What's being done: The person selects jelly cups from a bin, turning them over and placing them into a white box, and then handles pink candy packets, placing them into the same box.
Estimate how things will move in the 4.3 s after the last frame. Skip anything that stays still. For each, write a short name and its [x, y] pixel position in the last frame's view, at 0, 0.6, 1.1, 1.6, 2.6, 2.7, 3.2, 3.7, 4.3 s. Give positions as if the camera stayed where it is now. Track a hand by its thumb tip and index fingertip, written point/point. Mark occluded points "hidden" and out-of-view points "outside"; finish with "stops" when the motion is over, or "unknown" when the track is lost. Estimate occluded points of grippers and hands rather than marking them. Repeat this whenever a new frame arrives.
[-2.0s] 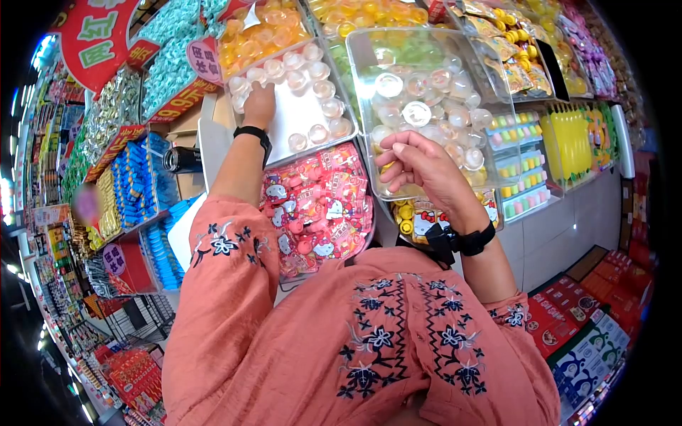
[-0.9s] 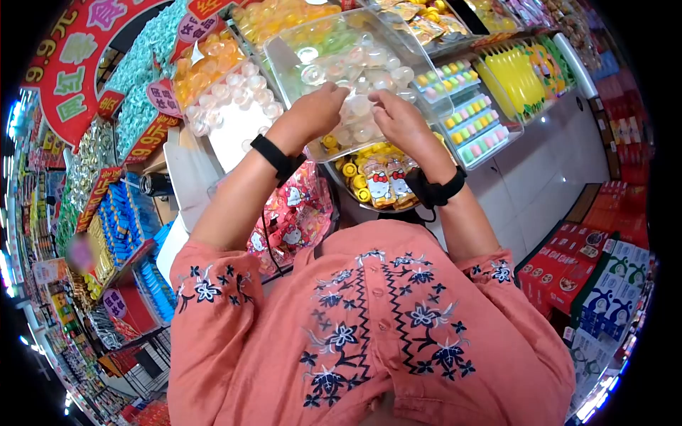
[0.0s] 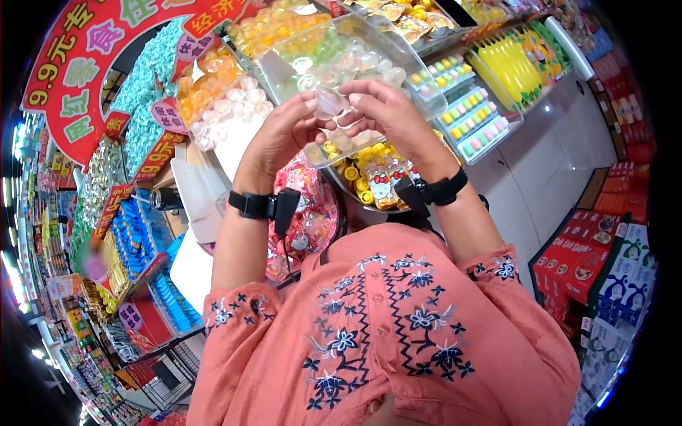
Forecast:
clear jelly cup: [328, 103] [298, 120] [251, 121] [231, 132] [230, 125] [230, 125] [230, 121] hidden hidden
left hand: [310, 101]/[326, 94] [273, 127]/[292, 110] [242, 124]/[251, 115] [226, 130]/[231, 131] [227, 124]/[231, 124] [228, 123]/[232, 124] [228, 123]/[232, 125] [209, 116]/[214, 117] [268, 141]/[276, 136]
right hand: [357, 97]/[342, 92] [320, 118]/[310, 102] [298, 124]/[290, 108] [307, 115]/[299, 101] [306, 114]/[302, 105] [305, 115]/[301, 106] [312, 116]/[306, 108] [352, 79]/[346, 75] [356, 118]/[342, 103]

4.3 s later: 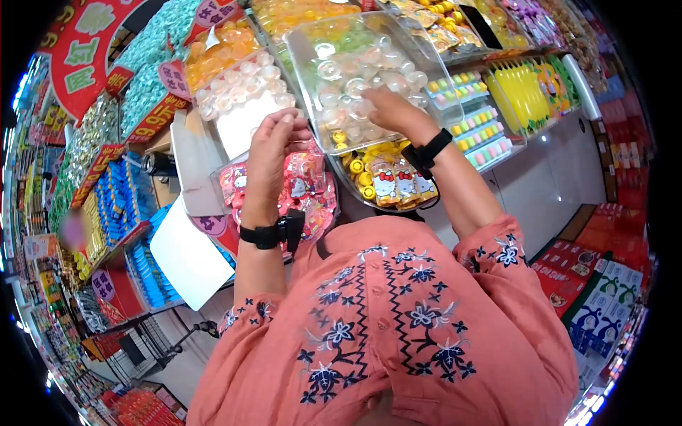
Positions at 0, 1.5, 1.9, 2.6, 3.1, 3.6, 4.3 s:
clear jelly cup: [362, 108] [353, 103] [343, 111] [321, 106] [265, 93] [225, 96] [217, 89]
left hand: [288, 117]/[295, 113] [323, 112]/[329, 101] [316, 119]/[325, 109] [319, 120]/[307, 102] [270, 92]/[264, 82] [236, 97]/[216, 93] [227, 97]/[214, 92]
right hand: [373, 112]/[361, 95] [366, 85]/[341, 103] [354, 90]/[330, 110] [325, 96]/[318, 99] [286, 101]/[278, 90] [320, 99]/[313, 93] [327, 107]/[322, 104]

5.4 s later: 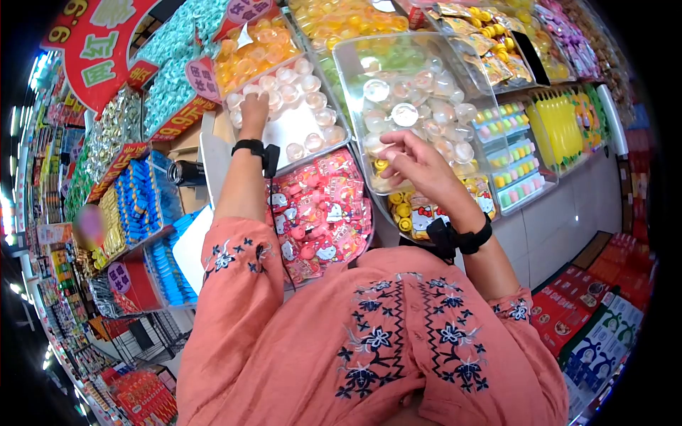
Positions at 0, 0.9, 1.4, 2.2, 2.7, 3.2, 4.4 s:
clear jelly cup: hidden hidden hidden [437, 143] [399, 157] [378, 158] [238, 105]
left hand: [264, 93]/[259, 96] [371, 173]/[368, 159] [404, 179]/[402, 168] [402, 169]/[401, 157] [391, 170]/[384, 143] [371, 163]/[370, 149] [261, 110]/[248, 106]
right hand: [391, 155]/[383, 144] [435, 161]/[439, 145] [435, 162]/[434, 147] [454, 142]/[437, 129] [424, 149]/[401, 144] [401, 153]/[386, 159] [412, 156]/[398, 153]

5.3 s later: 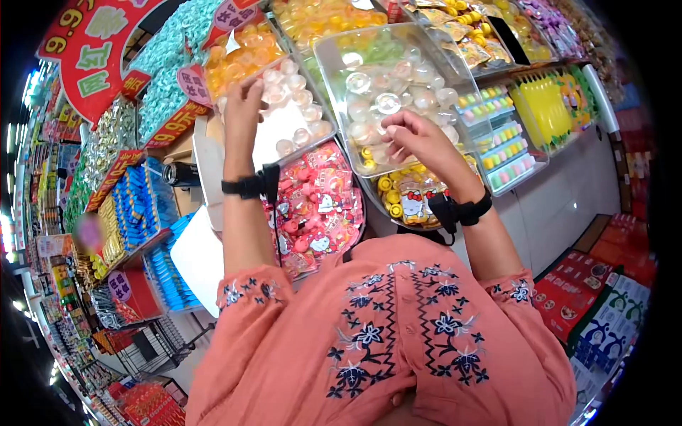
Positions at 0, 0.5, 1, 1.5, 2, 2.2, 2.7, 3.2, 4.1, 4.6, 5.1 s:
clear jelly cup: hidden hidden hidden hidden hidden [360, 115] [360, 137] [343, 145] [336, 140] [305, 133] [279, 117]
left hand: [261, 83]/[259, 82] [336, 152]/[344, 148] [342, 156]/[350, 151] [332, 157]/[340, 152] [325, 155]/[334, 151] [325, 155]/[332, 148] [364, 163]/[344, 124] [355, 170]/[335, 132] [341, 156]/[325, 127] [309, 137]/[307, 122] [284, 119]/[278, 110]
right hand: [392, 129]/[384, 126] [405, 139]/[400, 127] [367, 145]/[357, 124] [364, 146]/[355, 127] [359, 145]/[362, 129] [361, 103]/[362, 114] [375, 113]/[353, 133] [359, 120]/[338, 138] [358, 120]/[337, 138] [348, 124]/[336, 131] [376, 134]/[375, 125]

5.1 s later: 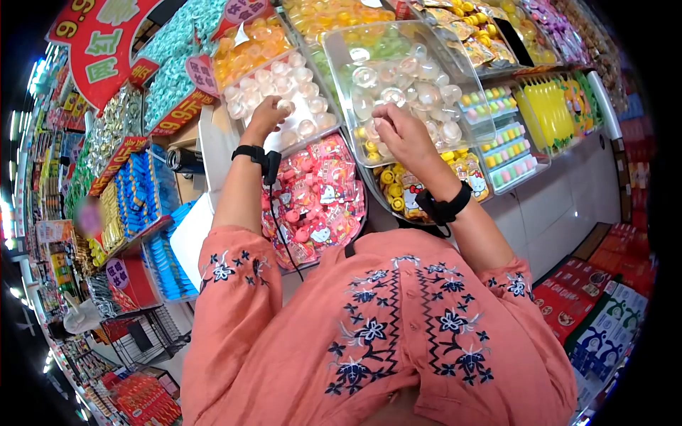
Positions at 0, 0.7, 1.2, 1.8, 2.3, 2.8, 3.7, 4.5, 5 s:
left hand: [290, 110]/[284, 101] [290, 118]/[283, 108] [292, 120]/[283, 108] [294, 122]/[287, 111] [290, 104]/[291, 110] [290, 101]/[294, 108] [306, 116]/[306, 113] [323, 130]/[325, 127] [322, 134]/[324, 133]
right hand: [380, 124]/[380, 116] [375, 128]/[377, 124] [375, 129]/[379, 126] [375, 130]/[378, 127] [375, 130]/[378, 126] [375, 130]/[378, 126] [392, 130]/[385, 112] [397, 149]/[395, 132] [407, 128]/[400, 120]

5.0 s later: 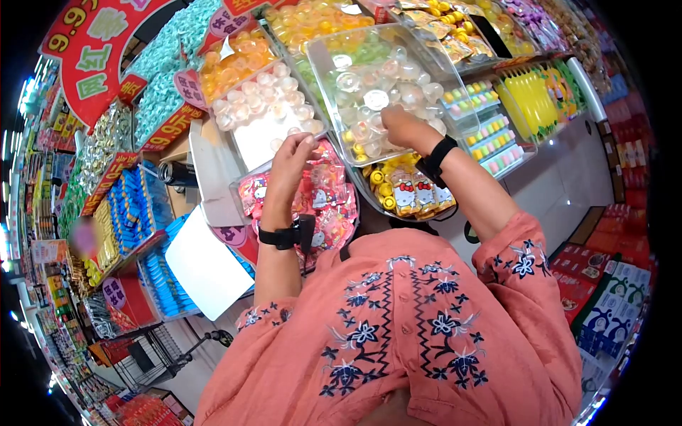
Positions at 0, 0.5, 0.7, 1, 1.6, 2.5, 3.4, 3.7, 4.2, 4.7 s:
clear jelly cup: hidden hidden [388, 126] [364, 123] [332, 129] [326, 127] [268, 110] [272, 104] hidden hidden
left hand: [310, 137]/[313, 137] [310, 139]/[313, 138] [311, 135]/[314, 131] [345, 128]/[340, 109] [311, 123]/[337, 117] [306, 122]/[331, 118] [274, 109]/[260, 105] [278, 107]/[264, 99] [269, 97]/[258, 96] [317, 127]/[312, 120]
right hand: [393, 128]/[385, 121] [400, 128]/[396, 123] [401, 120]/[399, 116] [383, 118]/[375, 114] [351, 119]/[345, 117] [346, 117]/[339, 118] [367, 120]/[359, 119] [369, 121]/[363, 120] [387, 107]/[383, 104] [374, 142]/[374, 133]

